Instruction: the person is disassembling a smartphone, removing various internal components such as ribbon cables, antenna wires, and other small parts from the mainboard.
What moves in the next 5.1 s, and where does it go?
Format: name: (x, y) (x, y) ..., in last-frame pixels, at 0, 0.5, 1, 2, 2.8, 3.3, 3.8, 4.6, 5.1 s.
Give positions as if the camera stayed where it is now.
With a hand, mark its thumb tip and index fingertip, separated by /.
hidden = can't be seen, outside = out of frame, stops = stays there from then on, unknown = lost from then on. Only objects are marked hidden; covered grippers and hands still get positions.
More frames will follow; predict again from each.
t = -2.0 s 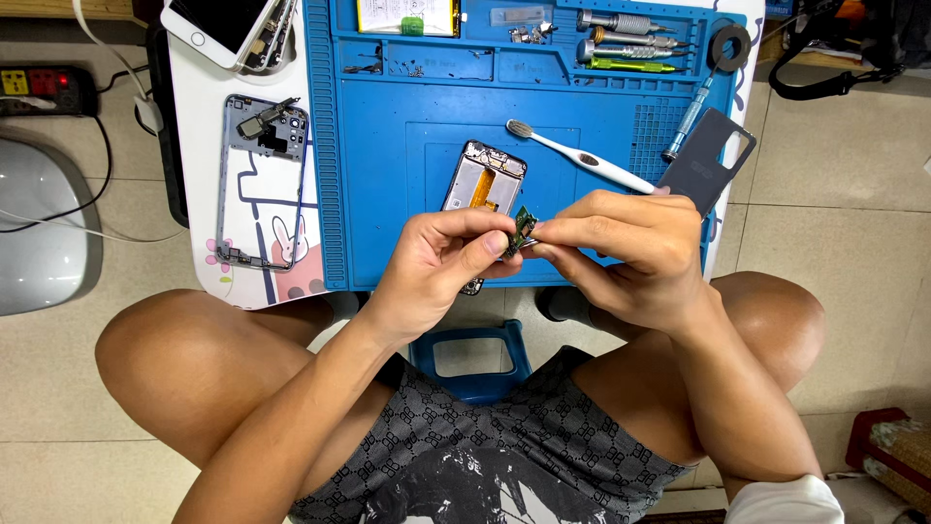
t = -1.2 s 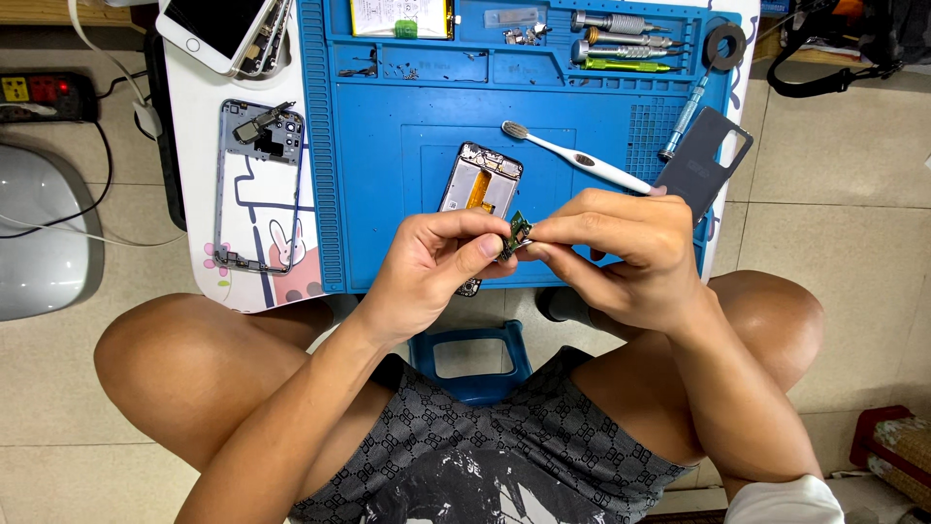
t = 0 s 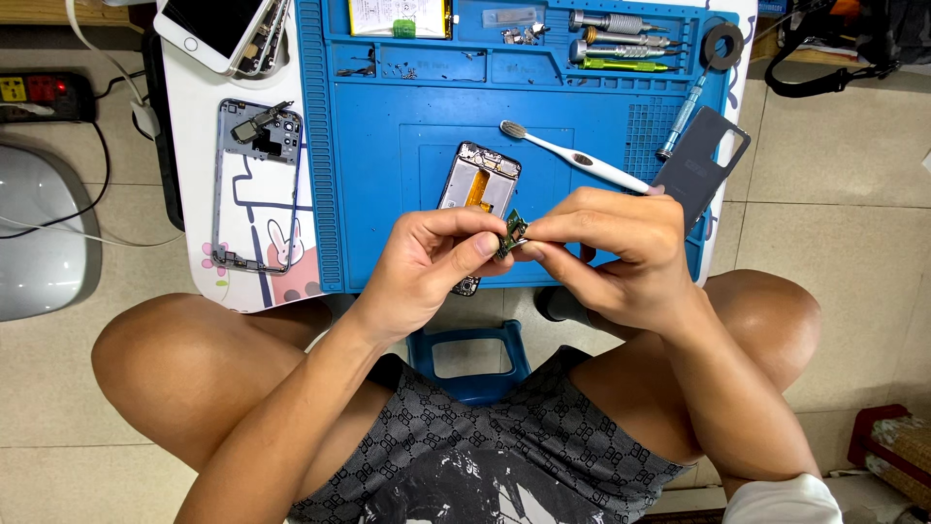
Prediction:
left hand: (495, 239)/(512, 231) (498, 243)/(516, 237) (497, 245)/(515, 237) (496, 245)/(514, 236) (501, 252)/(518, 245) (501, 251)/(518, 247) (503, 252)/(520, 249) (500, 249)/(517, 245) (498, 248)/(515, 242)
right hand: (531, 234)/(516, 242) (534, 239)/(522, 250) (530, 243)/(521, 251) (535, 246)/(524, 255) (534, 246)/(525, 254) (535, 248)/(523, 253) (536, 251)/(521, 257) (534, 247)/(522, 253) (528, 243)/(517, 248)

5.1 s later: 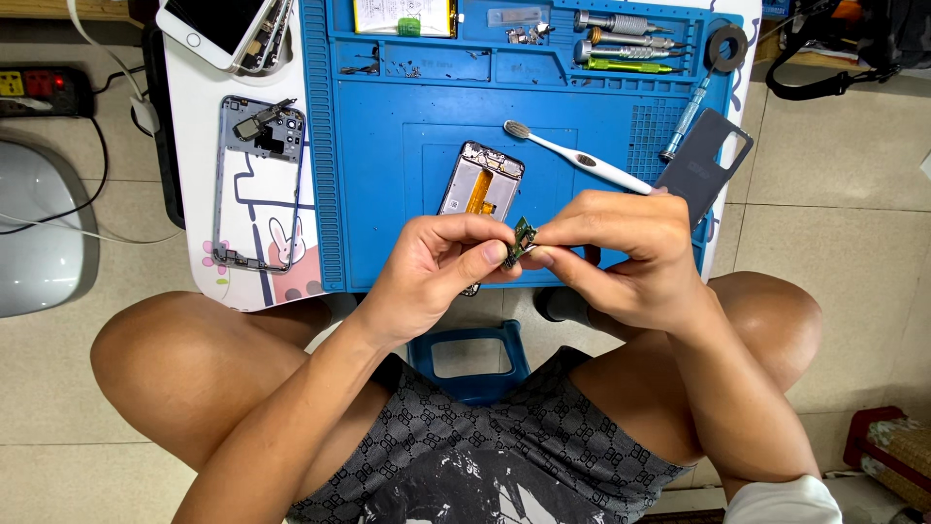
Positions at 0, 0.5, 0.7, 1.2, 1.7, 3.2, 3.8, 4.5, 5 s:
small green circuit board: (519, 240) (521, 240) (518, 238) (519, 239) (518, 240) (517, 241) (489, 203) (393, 138) (395, 136)
curved metal tweezers: (585, 253) (591, 255) (587, 254) (585, 256) (586, 256) (589, 259) (599, 209) (597, 176) (584, 182)
left hand: (503, 248)/(520, 242) (505, 247)/(521, 243) (504, 245)/(519, 239) (504, 245)/(519, 239) (502, 245)/(521, 239) (503, 247)/(520, 244) (480, 215)/(494, 212) (378, 145)/(385, 135) (373, 156)/(379, 139)
right hand: (534, 243)/(523, 249) (540, 247)/(531, 255) (536, 241)/(526, 249) (534, 245)/(525, 250) (534, 242)/(524, 251) (539, 246)/(527, 255) (558, 203)/(547, 191) (576, 156)/(567, 160) (556, 170)/(554, 171)

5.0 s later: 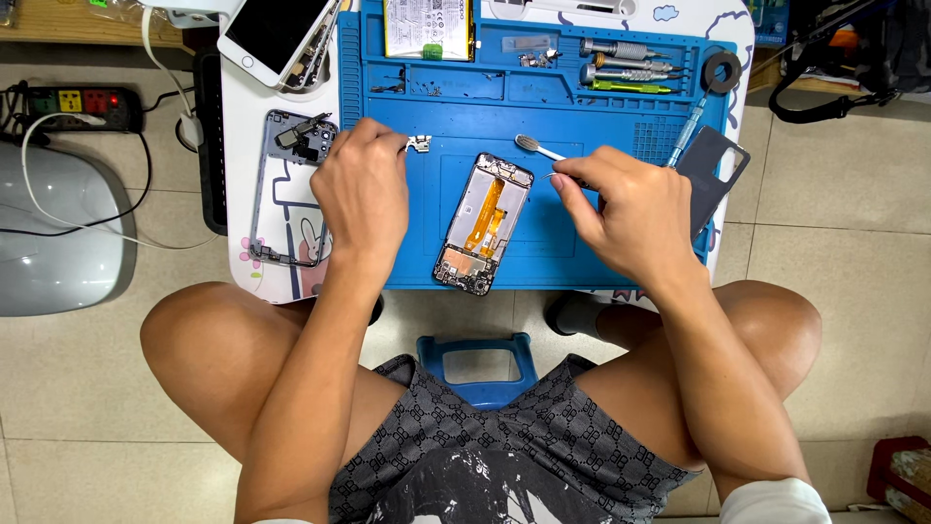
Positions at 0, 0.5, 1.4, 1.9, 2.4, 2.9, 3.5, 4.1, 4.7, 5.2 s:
small green circuit board: (416, 143) (398, 136) (387, 142) stops
curved metal tweezers: (585, 182) (579, 188) (584, 188) (579, 179) (575, 182) (570, 183) (567, 184) (565, 183) (551, 194) (562, 182)
left hand: (396, 160)/(401, 145) (390, 159)/(387, 140) (469, 179)/(469, 178) (490, 185)/(497, 181) (495, 185)/(496, 179) (503, 192)/(500, 186) (511, 201)/(502, 189) (490, 196)/(499, 186) (467, 251)/(458, 251) (486, 274)/(471, 200)
right hand: (559, 171)/(558, 172) (554, 178)/(553, 177) (559, 176)/(559, 176) (569, 171)/(565, 170) (565, 178)/(558, 168) (559, 178)/(553, 167) (554, 179)/(550, 170) (552, 179)/(549, 171) (519, 201)/(524, 183) (534, 183)/(537, 173)

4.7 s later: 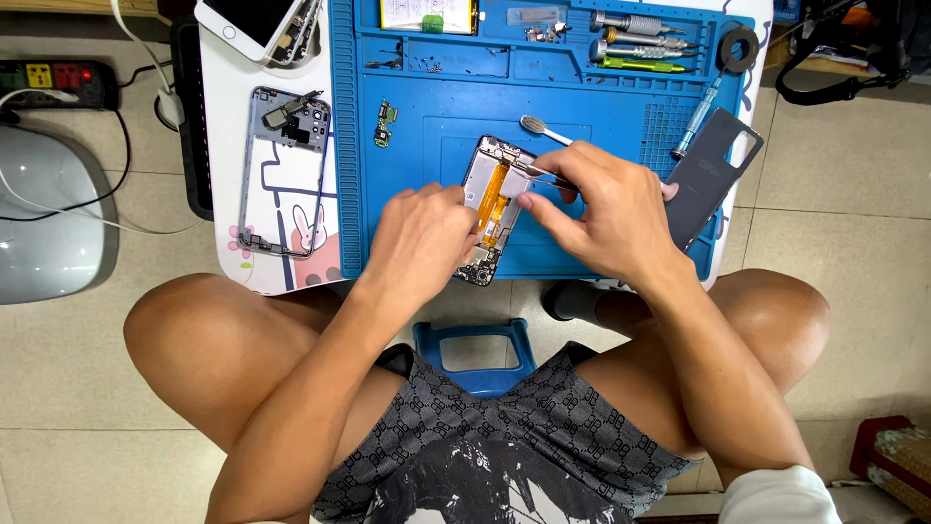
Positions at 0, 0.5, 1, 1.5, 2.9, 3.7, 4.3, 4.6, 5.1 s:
curved metal tweezers: (561, 180) (573, 167) (620, 135) (648, 130) (557, 196) stops
opened smartphone chassis with orange ribbon cables: (489, 208) (494, 200) (519, 172) (533, 126) (492, 201) stops
left hand: (469, 239)/(460, 240) (489, 263)/(474, 186) (486, 248)/(483, 169) (494, 178)/(451, 98) (503, 178)/(500, 175) (499, 173)/(489, 188) stops
right hand: (527, 187)/(532, 168) (543, 169)/(545, 158) (573, 141)/(577, 118) (584, 122)/(587, 150) (534, 182)/(539, 176) (537, 183)/(540, 180) (536, 182)/(534, 176) stops

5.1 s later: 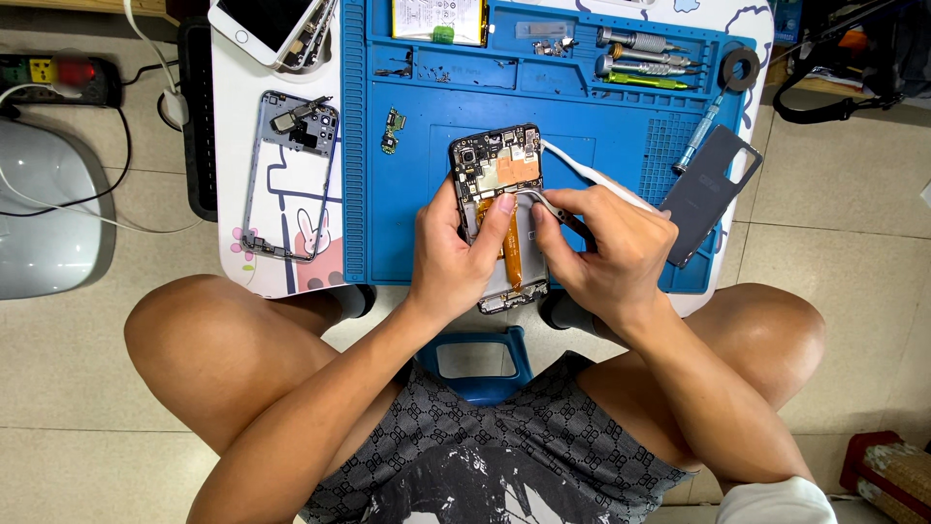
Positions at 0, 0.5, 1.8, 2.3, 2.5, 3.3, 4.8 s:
opened smartphone chassis with orange ribbon cables: (500, 218) (505, 222) (505, 217) (509, 218) (509, 218) (510, 216) (517, 228)
left hand: (513, 188)/(504, 200) (514, 197)/(513, 184) (518, 200)/(514, 181) (522, 214)/(514, 182) (524, 212)/(518, 181) (510, 184)/(521, 191) (502, 186)/(509, 221)
right hand: (542, 199)/(541, 197) (539, 205)/(544, 200) (550, 205)/(557, 206) (553, 199)/(563, 197) (550, 199)/(561, 197) (549, 205)/(556, 202) (531, 209)/(541, 209)

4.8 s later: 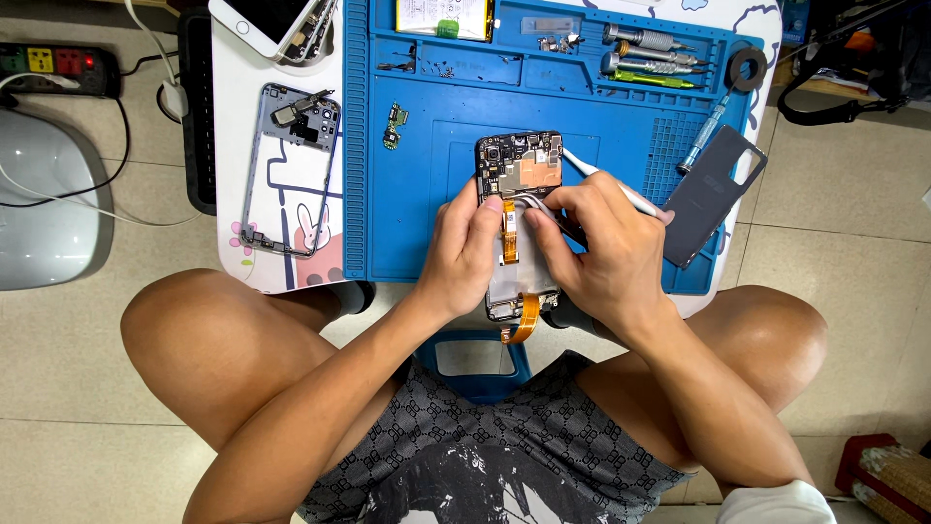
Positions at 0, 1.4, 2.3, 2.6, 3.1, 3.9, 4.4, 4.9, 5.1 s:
curved metal tweezers: (559, 218) (551, 221) (544, 221) (566, 210) (552, 225) (545, 230) (545, 231) (543, 230) (539, 237)
left hand: (506, 183)/(513, 218) (499, 188)/(514, 216) (496, 182)/(511, 211) (498, 193)/(511, 222) (505, 200)/(519, 219) (509, 202)/(520, 215) (510, 199)/(523, 213) (509, 204)/(523, 214) (490, 204)/(520, 192)
right hand: (534, 206)/(544, 206) (526, 211)/(538, 212) (526, 208)/(537, 210) (545, 194)/(556, 199) (528, 207)/(537, 210) (528, 215)/(533, 215) (526, 216)/(530, 216) (526, 215)/(533, 216) (522, 221)/(526, 222)

